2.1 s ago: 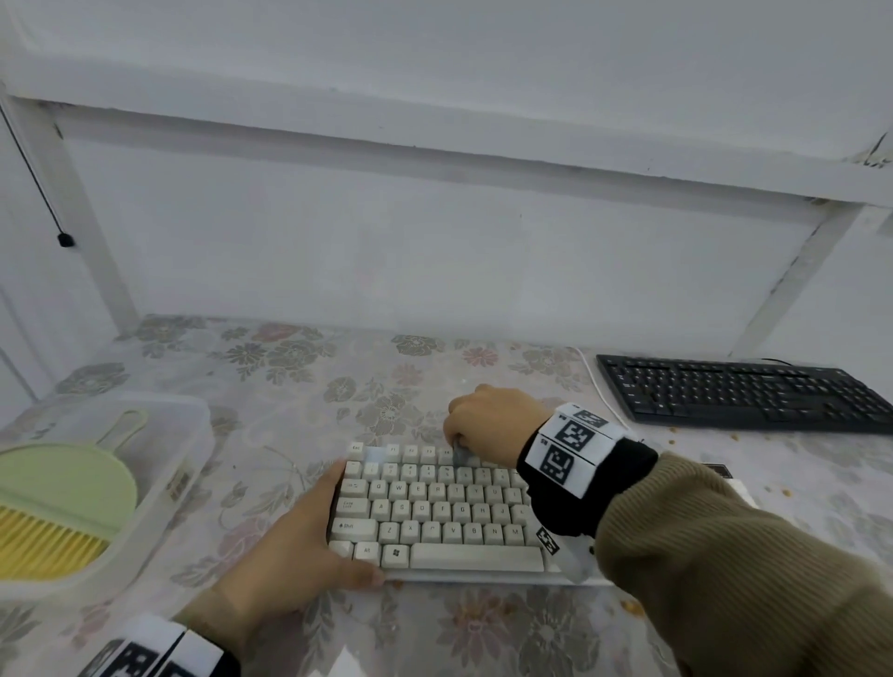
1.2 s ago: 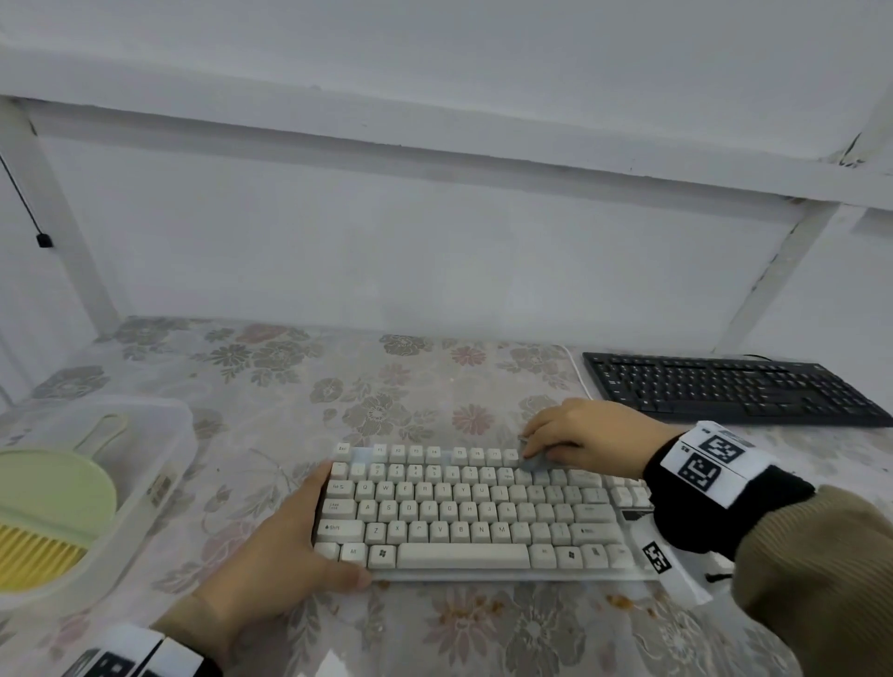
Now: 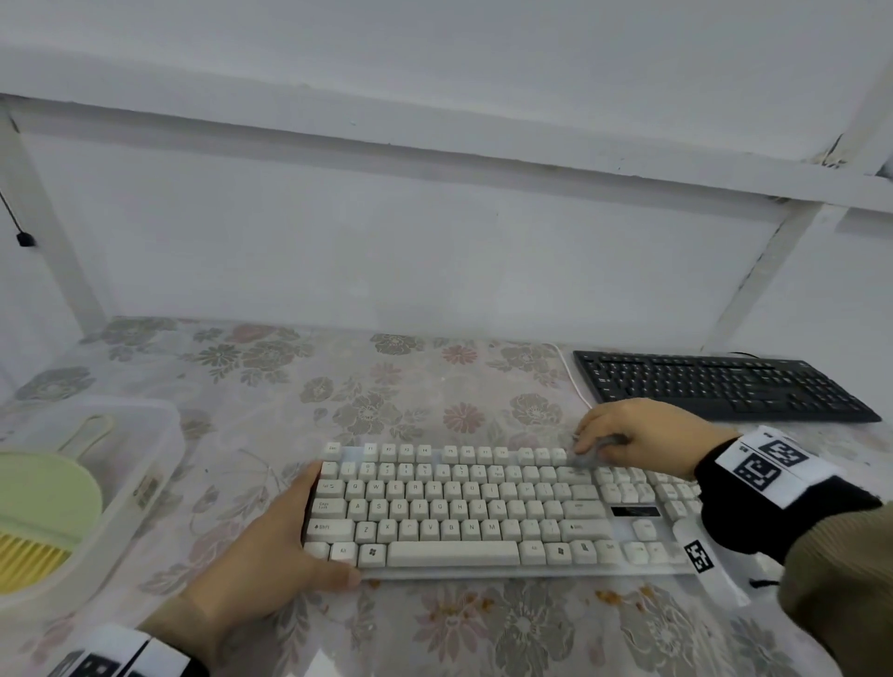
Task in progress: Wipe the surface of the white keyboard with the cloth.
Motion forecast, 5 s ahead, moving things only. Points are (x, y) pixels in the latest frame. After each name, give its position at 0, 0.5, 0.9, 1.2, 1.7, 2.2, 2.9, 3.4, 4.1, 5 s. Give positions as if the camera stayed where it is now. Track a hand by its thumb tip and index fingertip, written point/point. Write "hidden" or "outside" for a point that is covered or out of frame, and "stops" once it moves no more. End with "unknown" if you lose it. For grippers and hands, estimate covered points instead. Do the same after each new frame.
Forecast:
small grey cloth: (586, 455) (587, 449) (508, 450) (444, 451) (506, 455) (513, 448) (585, 456) (584, 448) (447, 452) (594, 454)
right hand: (600, 456)/(576, 458) (596, 433)/(577, 452) (543, 410)/(529, 419) (457, 442)/(437, 439) (517, 454)/(497, 451) (527, 431)/(514, 447) (592, 458)/(573, 454) (594, 435)/(573, 452) (458, 445)/(442, 448) (601, 451)/(580, 445)

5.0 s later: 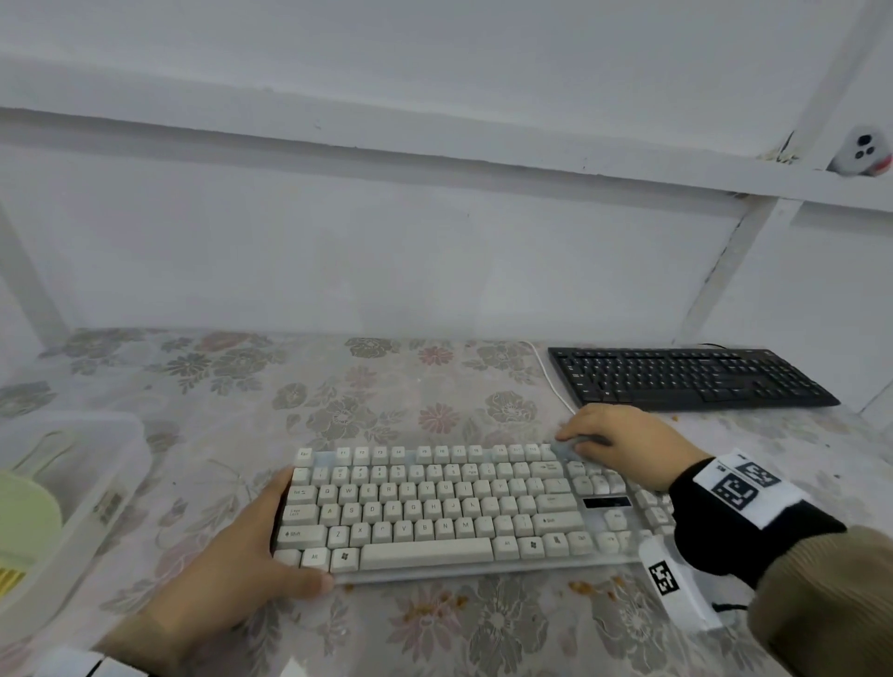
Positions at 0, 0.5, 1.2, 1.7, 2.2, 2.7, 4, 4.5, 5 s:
small grey cloth: (567, 448) (604, 448) (592, 448) (580, 458) (617, 455) (658, 452) (665, 452) (302, 475) (371, 480)
left hand: (326, 589)/(329, 476) (326, 590)/(330, 475) (330, 600)/(333, 474) (326, 592)/(331, 477) (326, 590)/(329, 478) (327, 589)/(329, 478) (329, 584)/(330, 479) (335, 613)/(314, 467) (327, 585)/(312, 475)
right hand: (573, 444)/(553, 440) (610, 447)/(592, 442) (599, 448)/(582, 440) (578, 457)/(568, 452) (617, 453)/(607, 450) (653, 440)/(650, 450) (660, 439)/(659, 454) (307, 461)/(308, 464) (381, 474)/(378, 473)

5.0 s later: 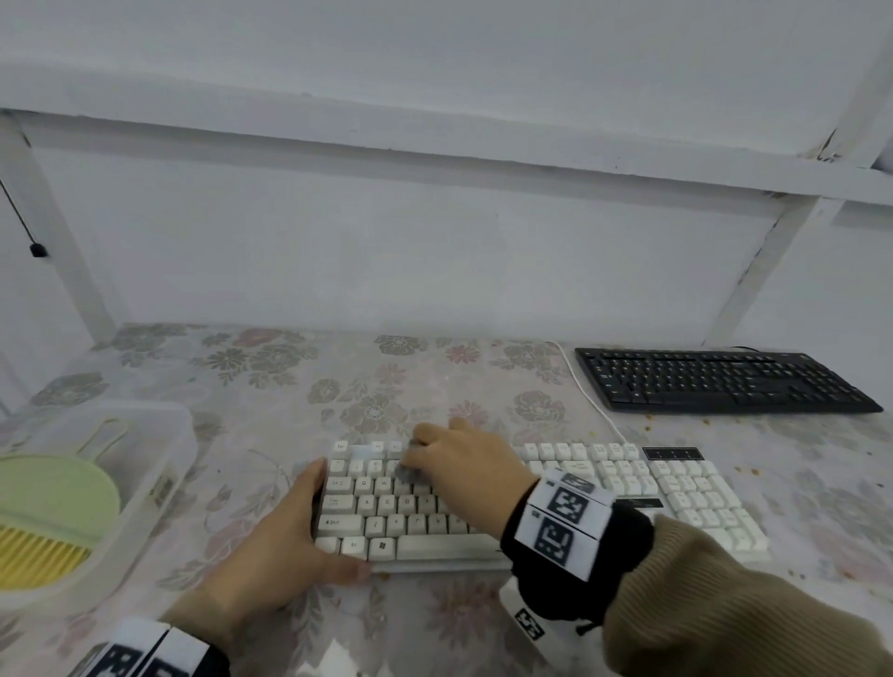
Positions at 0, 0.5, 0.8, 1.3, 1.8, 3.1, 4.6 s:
small grey cloth: (406, 473) (340, 456) (384, 464) (453, 475) (520, 472) (546, 455) (599, 469)
left hand: (365, 573)/(350, 466) (372, 582)/(353, 461) (377, 584)/(332, 451) (366, 579)/(354, 465) stops
right hand: (416, 468)/(412, 467) (349, 442)/(344, 451) (355, 465)/(345, 472) (456, 458)/(458, 464) (545, 523)/(533, 505) (533, 440)/(532, 450) (604, 472)/(596, 474)

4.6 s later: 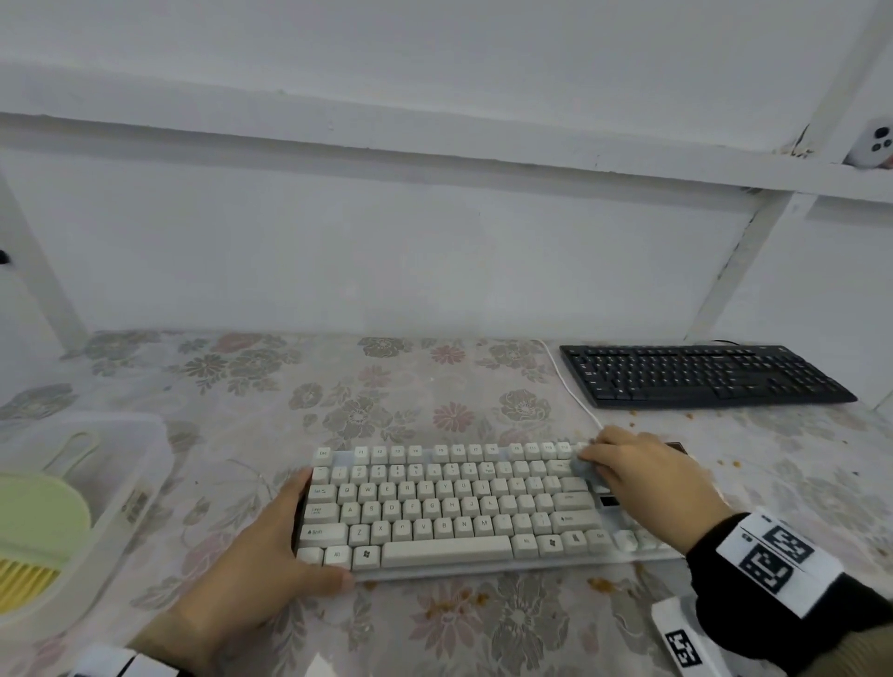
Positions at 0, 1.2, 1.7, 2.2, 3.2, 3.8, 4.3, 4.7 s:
small grey cloth: (585, 468) (660, 464) (634, 462) (659, 457) (306, 499) (414, 482) (374, 499) (322, 488)
left hand: (349, 584)/(341, 473) (348, 586)/(343, 476) (352, 594)/(343, 478) (346, 588)/(345, 481) (361, 605)/(338, 481) (353, 594)/(339, 472) stops
right hand: (589, 470)/(582, 473) (665, 462)/(656, 465) (639, 465)/(632, 465) (661, 455)/(648, 452) (327, 479)/(312, 482) (409, 467)/(414, 480) (380, 493)/(375, 491) (342, 475)/(333, 482)

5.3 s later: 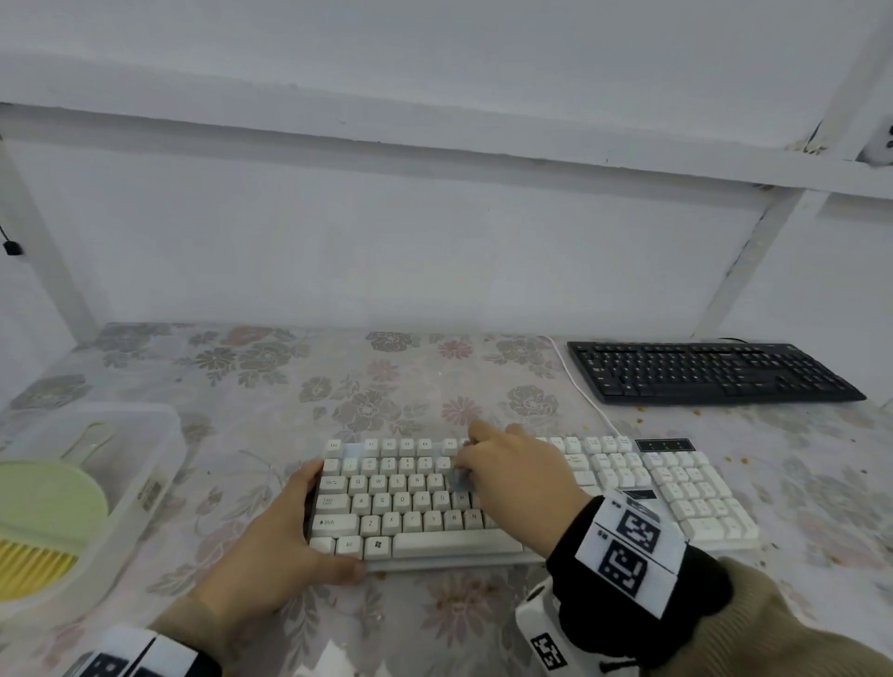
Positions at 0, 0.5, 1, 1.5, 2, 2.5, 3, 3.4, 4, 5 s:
small grey cloth: (458, 479) (549, 482) (476, 478) (569, 479) (517, 481) (615, 481) (597, 482) (628, 468) (700, 478) (667, 474)
right hand: (463, 458)/(452, 468) (554, 486)/(541, 482) (476, 464)/(461, 467) (571, 460)/(564, 470) (522, 467)/(513, 474) (616, 474)/(605, 477) (597, 478)/(587, 478) (619, 457)/(614, 465) (701, 477)/(692, 481) (678, 473)/(661, 471)

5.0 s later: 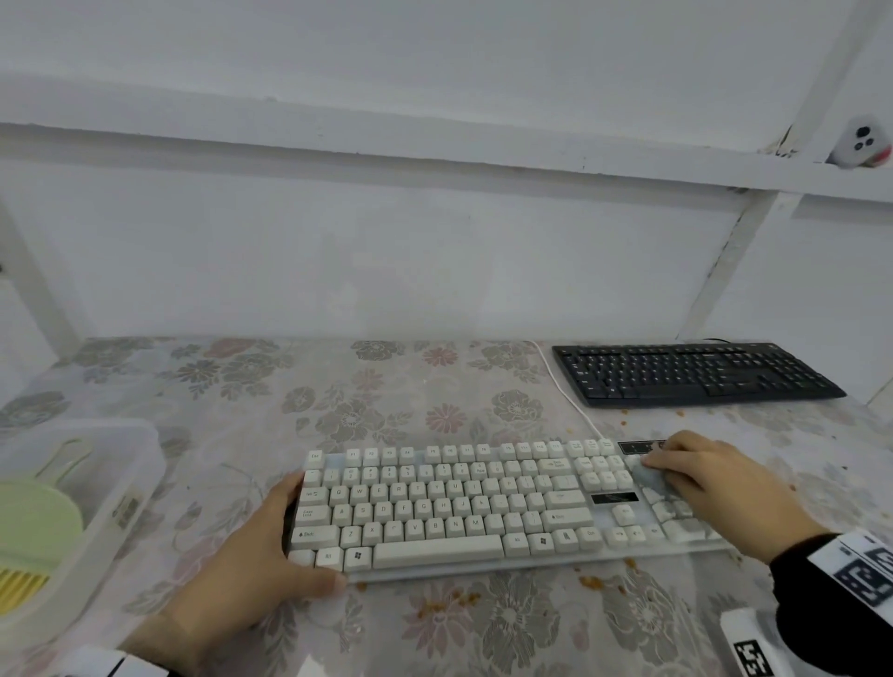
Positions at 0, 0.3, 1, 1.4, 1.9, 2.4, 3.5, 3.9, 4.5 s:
small grey cloth: (649, 476) (694, 470) (319, 521) (415, 502) (364, 517) (295, 527) (549, 502) (461, 514) (482, 506)
right hand: (660, 474)/(643, 473) (691, 461)/(681, 467) (328, 501)/(327, 500) (402, 484)/(411, 496) (375, 504)/(366, 504) (317, 516)/(301, 506) (538, 471)/(527, 484) (466, 490)/(446, 493) (488, 479)/(468, 482)

